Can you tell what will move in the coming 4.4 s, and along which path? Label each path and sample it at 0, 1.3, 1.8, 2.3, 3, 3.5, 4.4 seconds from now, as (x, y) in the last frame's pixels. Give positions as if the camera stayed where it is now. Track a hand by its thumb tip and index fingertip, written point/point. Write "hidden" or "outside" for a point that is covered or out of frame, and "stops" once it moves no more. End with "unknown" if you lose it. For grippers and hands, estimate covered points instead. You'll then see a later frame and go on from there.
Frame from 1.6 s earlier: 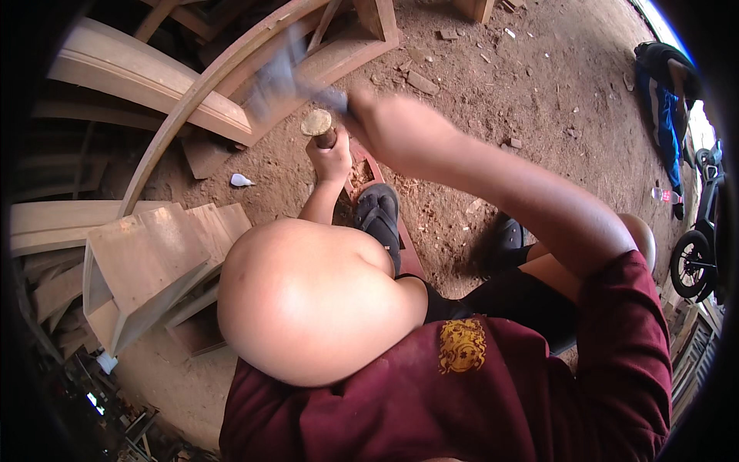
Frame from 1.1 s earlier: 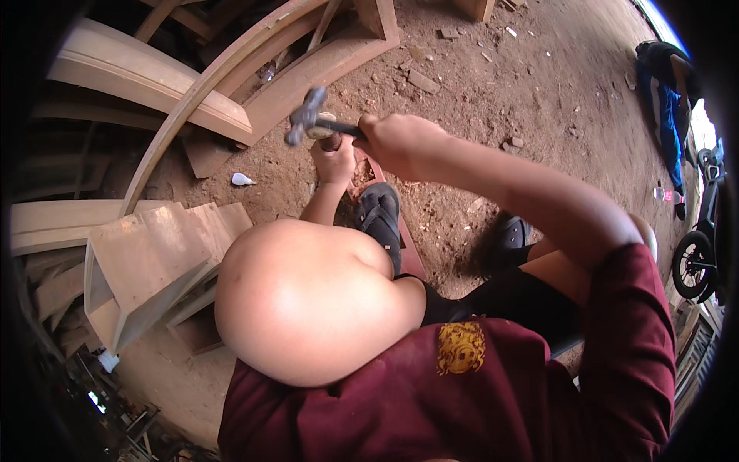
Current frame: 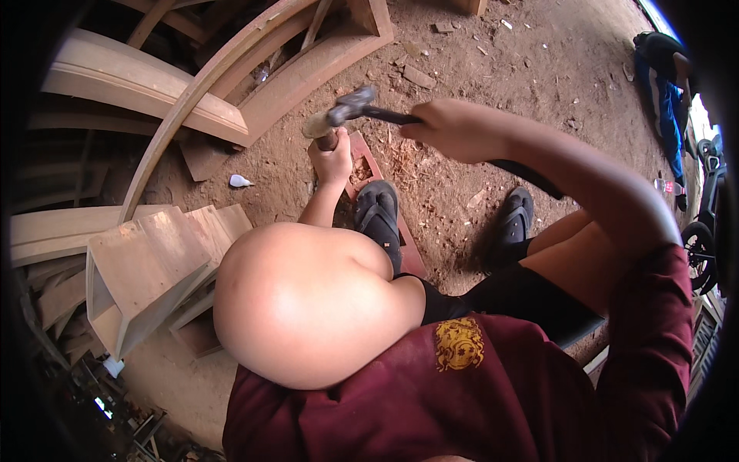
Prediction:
black-handled ball-peen hammer: (433, 126) (527, 121) (386, 141) (416, 134) (564, 132) (550, 136) (363, 33)
wooden-handled chisel: (328, 143) (340, 148) (342, 149) (331, 150) (299, 142) (321, 137) (336, 137)
left hand: (343, 130)/(344, 139) (352, 131)/(352, 141) (353, 134)/(352, 141) (347, 133)/(347, 142) (300, 120)/(299, 134) (337, 124)/(333, 133) (348, 126)/(348, 138)
right hand: (406, 133)/(421, 135) (507, 106)/(516, 136) (367, 136)/(385, 130) (394, 140)/(415, 142) (552, 118)/(555, 143) (540, 123)/(545, 151) (332, 87)/(346, 61)

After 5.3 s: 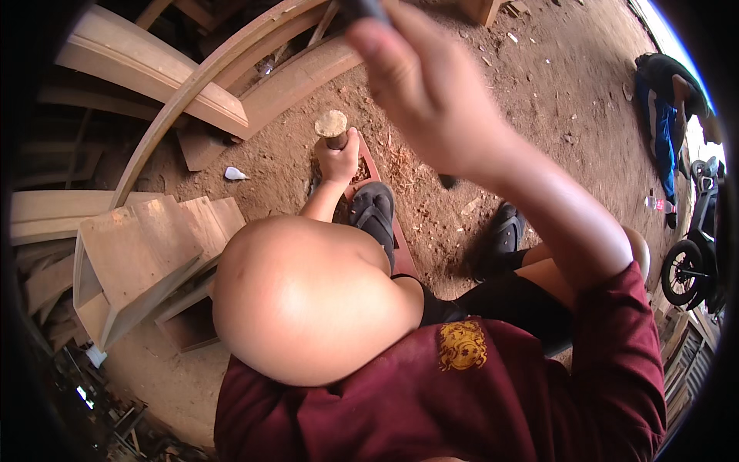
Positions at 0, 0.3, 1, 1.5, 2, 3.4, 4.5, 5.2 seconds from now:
black-handled ball-peen hammer: (375, 29) (408, 124) (528, 183) (525, 180) (502, 99) (594, 154) (590, 162) (397, 155)
wooden-handled chisel: (337, 142) (350, 147) (311, 137) (317, 137) (327, 133) (323, 152) (206, 33) (340, 98)
left hand: (356, 130)/(354, 139) (367, 135)/(364, 141) (311, 107)/(308, 121) (329, 121)/(324, 131) (349, 122)/(348, 132) (332, 135)/(330, 146) outside/(294, 5) (413, 50)/(407, 46)
right hand: (352, 66)/(372, 84) (376, 117)/(398, 130) (504, 161)/(518, 184) (510, 162)/(519, 185) (479, 7)/(459, 28) (591, 133)/(583, 165) (627, 98)/(580, 126) (421, 127)/(406, 110)

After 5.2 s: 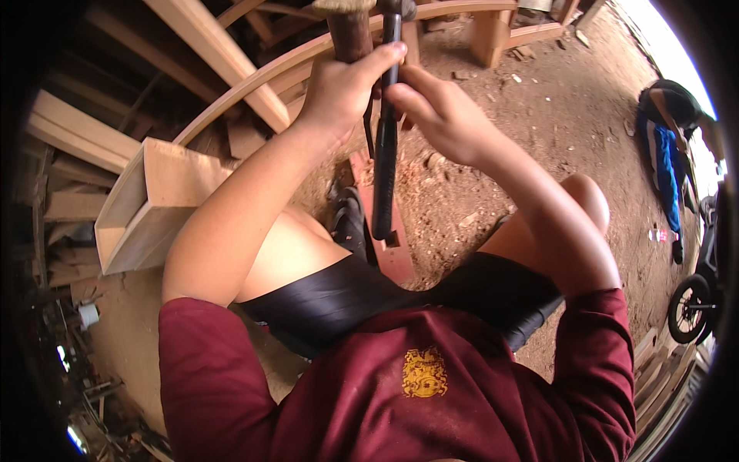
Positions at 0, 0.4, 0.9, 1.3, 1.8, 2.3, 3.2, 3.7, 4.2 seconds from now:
black-handled ball-peen hammer: (388, 110) (274, 106) (233, 128) (247, 114) (246, 86) (241, 90) (321, 64) (310, 67) (295, 61)
wooden-handled chisel: (359, 75) (242, 76) (260, 129) (232, 103) (201, 73) (205, 80) (273, 48) (262, 59) (259, 70)
reddish mortised wood block: (383, 217) (389, 212) (387, 210) (392, 233) (397, 210) (394, 209) (431, 203) (446, 175) (442, 168)
left hand: (395, 50)/(396, 53) (227, 14)/(239, 24) (168, 40)/(179, 45) (164, 36)/(177, 39) (162, 31)/(172, 32) (171, 33)/(179, 30) outside outside outside
right hand: (397, 86)/(397, 90) (371, 241)/(350, 234) (346, 226)/(338, 222) (349, 220)/(340, 199) (381, 234)/(399, 200) (385, 234)/(406, 194) (442, 190)/(448, 200) (469, 157)/(456, 174) (460, 146)/(460, 166)

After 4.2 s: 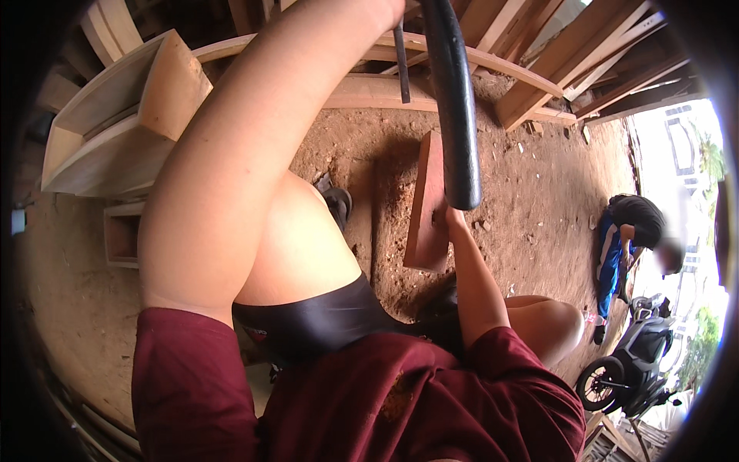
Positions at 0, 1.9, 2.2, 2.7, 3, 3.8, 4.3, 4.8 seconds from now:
black-handled ball-peen hammer: (447, 58) (356, 55) (445, 93) (561, 175) (563, 227) (557, 233) (547, 214) (544, 197)
wooden-handled chisel: (398, 35) outside (419, 20) (546, 121) (518, 57) (365, 134) (366, 136) (373, 138)
reddish mortised wood block: (431, 202) (362, 217) (370, 212) stops
left hand: outside outside (493, 12)/(475, 25) (592, 119)/(575, 116) (571, 72)/(547, 70) (376, 128)/(373, 129) (377, 130)/(375, 133) (387, 136)/(383, 140)
right hand: (457, 190)/(444, 206) (358, 231)/(368, 205) (453, 136)/(424, 139) (549, 171)/(549, 161) (554, 208)/(553, 217) (557, 213)/(552, 224) (545, 193)/(539, 207) (539, 191)/(529, 193)

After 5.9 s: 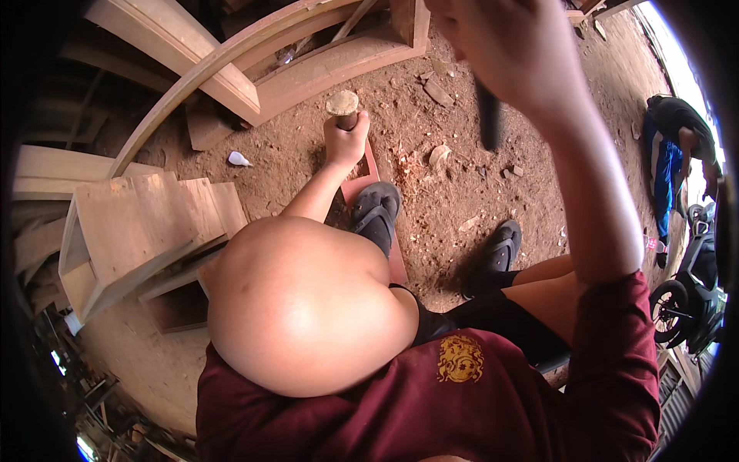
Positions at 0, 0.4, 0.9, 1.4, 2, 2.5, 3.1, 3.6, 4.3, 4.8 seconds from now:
black-handled ball-peen hammer: (487, 81) (441, 43) (449, 44) (434, 82) (549, 162) (568, 170) (587, 90) (447, 94) (495, 61) (488, 106)
wooden-handled chisel: (346, 122) (350, 115) (355, 114) (364, 119) (336, 119) (339, 117) (354, 116) (370, 115) (352, 116) (358, 117)
left hand: (368, 113)/(365, 125) (368, 108)/(366, 117) (366, 108)/(362, 119) (381, 115)/(378, 129) (346, 98)/(341, 109) (350, 102)/(344, 108) (375, 109)/(372, 121) (381, 109)/(379, 122) (373, 107)/(371, 117) (371, 110)/(369, 124)
right hand: (416, 6)/(429, 22) (399, 44)/(410, 54) (387, 27)/(403, 37) (399, 73)/(417, 84) (525, 141)/(538, 163) (558, 147)/(556, 173) (570, 63)/(557, 88) (405, 79)/(419, 88) outside (369, 17)/(389, 28)

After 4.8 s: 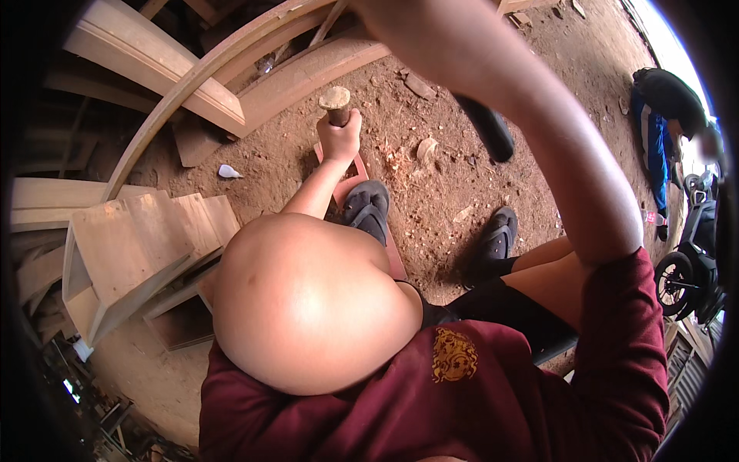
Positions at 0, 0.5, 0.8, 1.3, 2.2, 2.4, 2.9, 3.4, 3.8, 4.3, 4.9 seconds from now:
black-handled ball-peen hammer: (462, 92) (419, 65) (426, 119) (577, 164) (636, 175) (632, 164) (600, 144) (531, 57) (501, 28) (472, 133) (446, 108)
wooden-handled chisel: (338, 118) (341, 122) (346, 127) (309, 116) (309, 121) (315, 133) (326, 126) (347, 130) (342, 133) (302, 129) (313, 132)
left hand: (350, 110)/(350, 124) (357, 114)/(354, 130) (362, 117)/(360, 130) (325, 93)/(321, 104) (301, 99)/(299, 116) (320, 113)/(317, 130) (342, 119)/(339, 129) (363, 121)/(361, 134) (366, 124)/(363, 138) (314, 111)/(312, 123) (328, 117)/(325, 128)
right hand: (327, 16)/(352, 25) (350, 24)/(368, 43) (399, 124)/(414, 121) (565, 130)/(563, 156) (640, 124)/(632, 130) (630, 117)/(620, 123) (589, 107)/(579, 117) (513, 23)/(502, 48) outside/(456, 6) (447, 104)/(456, 125) (421, 86)/(425, 106)

